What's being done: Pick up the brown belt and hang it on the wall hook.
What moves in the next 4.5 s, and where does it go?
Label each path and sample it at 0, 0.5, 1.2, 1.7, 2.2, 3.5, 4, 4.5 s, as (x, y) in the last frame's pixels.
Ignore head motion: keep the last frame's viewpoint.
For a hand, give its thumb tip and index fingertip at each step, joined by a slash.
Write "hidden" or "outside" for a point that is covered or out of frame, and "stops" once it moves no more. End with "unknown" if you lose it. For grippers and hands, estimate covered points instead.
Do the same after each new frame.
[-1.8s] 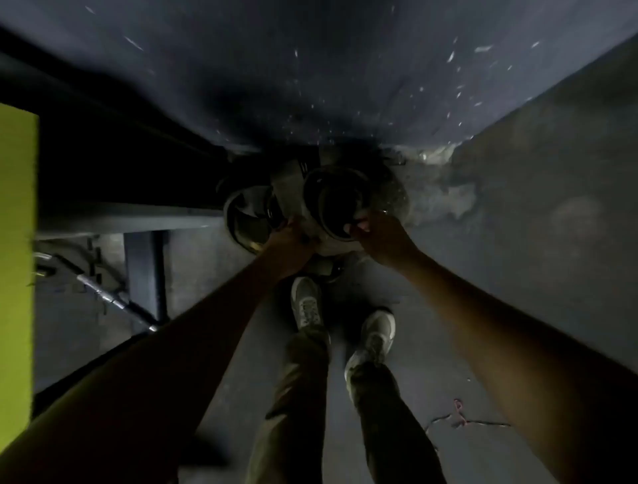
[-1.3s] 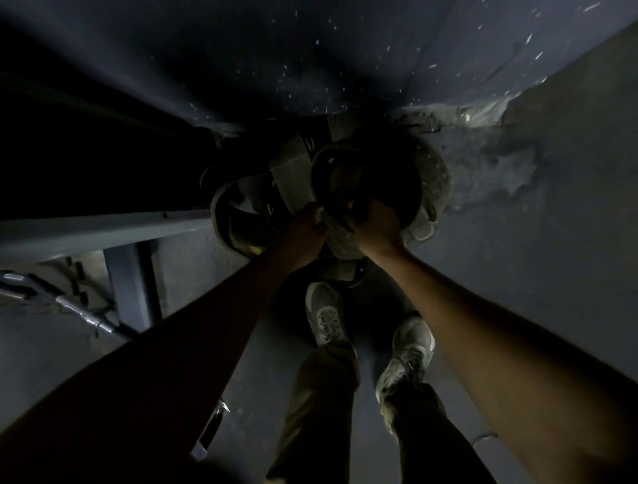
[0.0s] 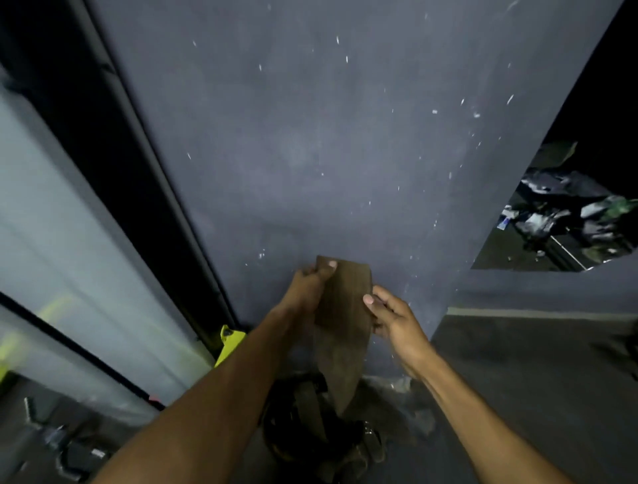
brown leather belt: (342, 329) (339, 337) (310, 245) (319, 243) (322, 233) (348, 218) (331, 195) (310, 221)
left hand: (332, 261)/(334, 267) (328, 282)/(335, 261) (305, 147)/(313, 127) (290, 49)/(331, 73) (323, 25)/(329, 21) (363, 140)/(374, 144) (350, 263)/(354, 240) outside
right hand: (366, 297)/(354, 296) (354, 226)/(353, 227) (385, 86)/(351, 113) (348, 75)/(346, 76) (377, 24)/outside outside outside outside

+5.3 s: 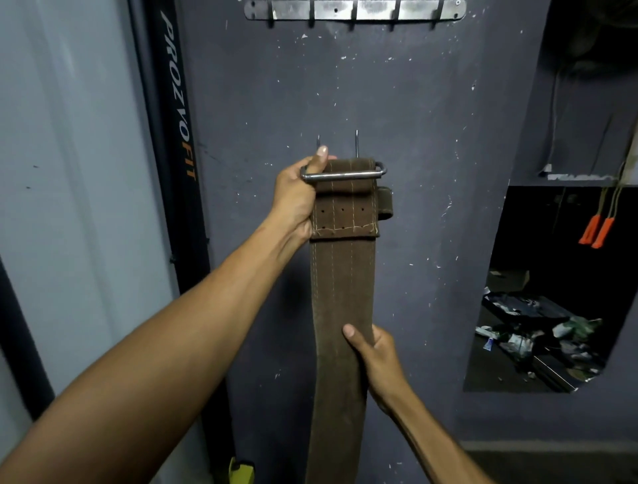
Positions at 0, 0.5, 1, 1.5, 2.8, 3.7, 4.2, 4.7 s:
brown leather belt: (342, 319) (343, 320) (361, 292) (392, 255) (414, 183) (432, 162) (419, 175) (416, 217)
left hand: (328, 153)/(337, 166) (332, 163)/(336, 167) (383, 170)/(382, 173) (422, 130)/(422, 137) (423, 96)/(430, 76) (419, 60)/(409, 17) (419, 106)/(417, 124) (416, 188)/(427, 195)
right hand: (343, 326)/(334, 326) (363, 265)/(372, 245) (421, 141)/(410, 166) (463, 122)/(445, 155) (440, 50)/(437, 58) (458, 31)/(468, 12) (442, 91)/(431, 107) (439, 187)/(425, 193)

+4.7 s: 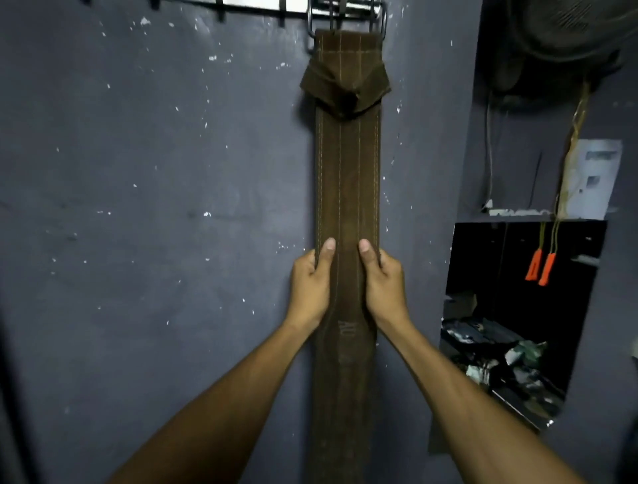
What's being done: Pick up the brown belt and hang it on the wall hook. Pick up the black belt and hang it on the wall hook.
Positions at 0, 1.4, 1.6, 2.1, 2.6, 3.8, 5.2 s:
brown leather belt: (347, 269) outside (368, 354) stops
left hand: (332, 243)/(348, 251) outside outside outside outside outside outside
right hand: (362, 242)/(346, 249) outside outside outside outside outside (306, 225)/(297, 296)

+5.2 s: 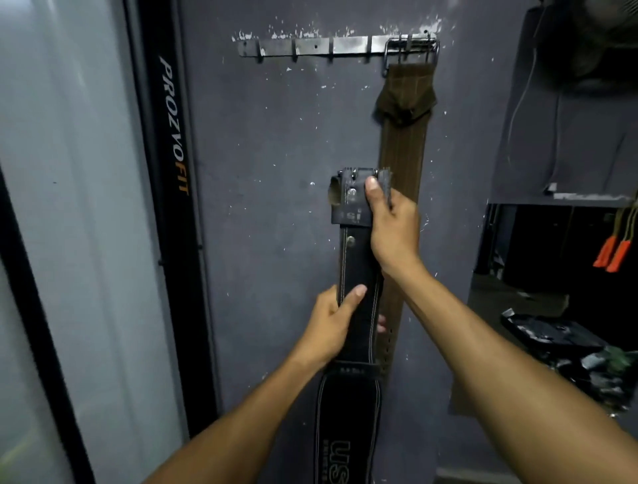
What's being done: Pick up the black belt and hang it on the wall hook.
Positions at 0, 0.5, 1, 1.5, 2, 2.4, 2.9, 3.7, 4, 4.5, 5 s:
black leather belt: (357, 334) (353, 338) (355, 342) (347, 366) (349, 364) (344, 351) (349, 353) (379, 319) (375, 251) (364, 176) (366, 175)
left hand: (366, 283)/(377, 285) (356, 330)/(361, 323) (340, 445)/(330, 418) (323, 203)/(351, 221) (336, 179)/(356, 200) (341, 151)/(345, 167) (346, 168)/(359, 187) (382, 185)/(379, 189) (367, 132)/(357, 156) (358, 54)/(349, 74) (350, 76)/(351, 89)
right hand: (373, 178)/(367, 213) (377, 141)/(370, 174) (375, 139)/(373, 166) (346, 206)/(345, 240) (330, 328)/(330, 331) (337, 354)/(331, 371) (357, 360)/(354, 344) (415, 159)/(411, 198) (393, 110)/(389, 150) (368, 63)/(394, 35) (372, 79)/(378, 80)

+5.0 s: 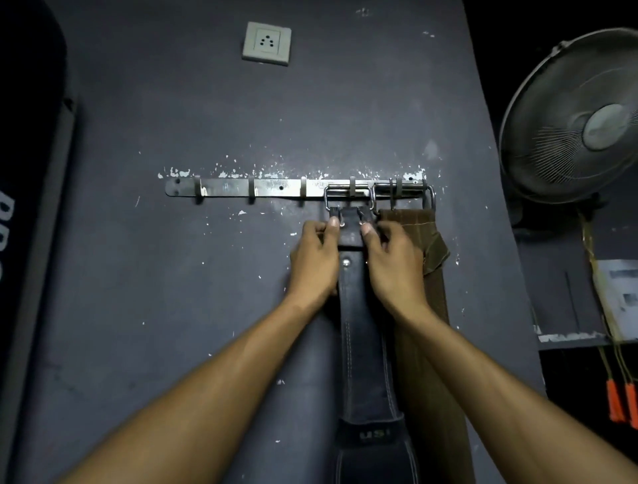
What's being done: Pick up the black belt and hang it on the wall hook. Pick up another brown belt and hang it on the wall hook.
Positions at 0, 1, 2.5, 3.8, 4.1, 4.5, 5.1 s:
left hand: (336, 219)/(335, 235) (373, 447)/(385, 454) unknown
right hand: (366, 224)/(369, 225) (433, 442)/(396, 465) unknown

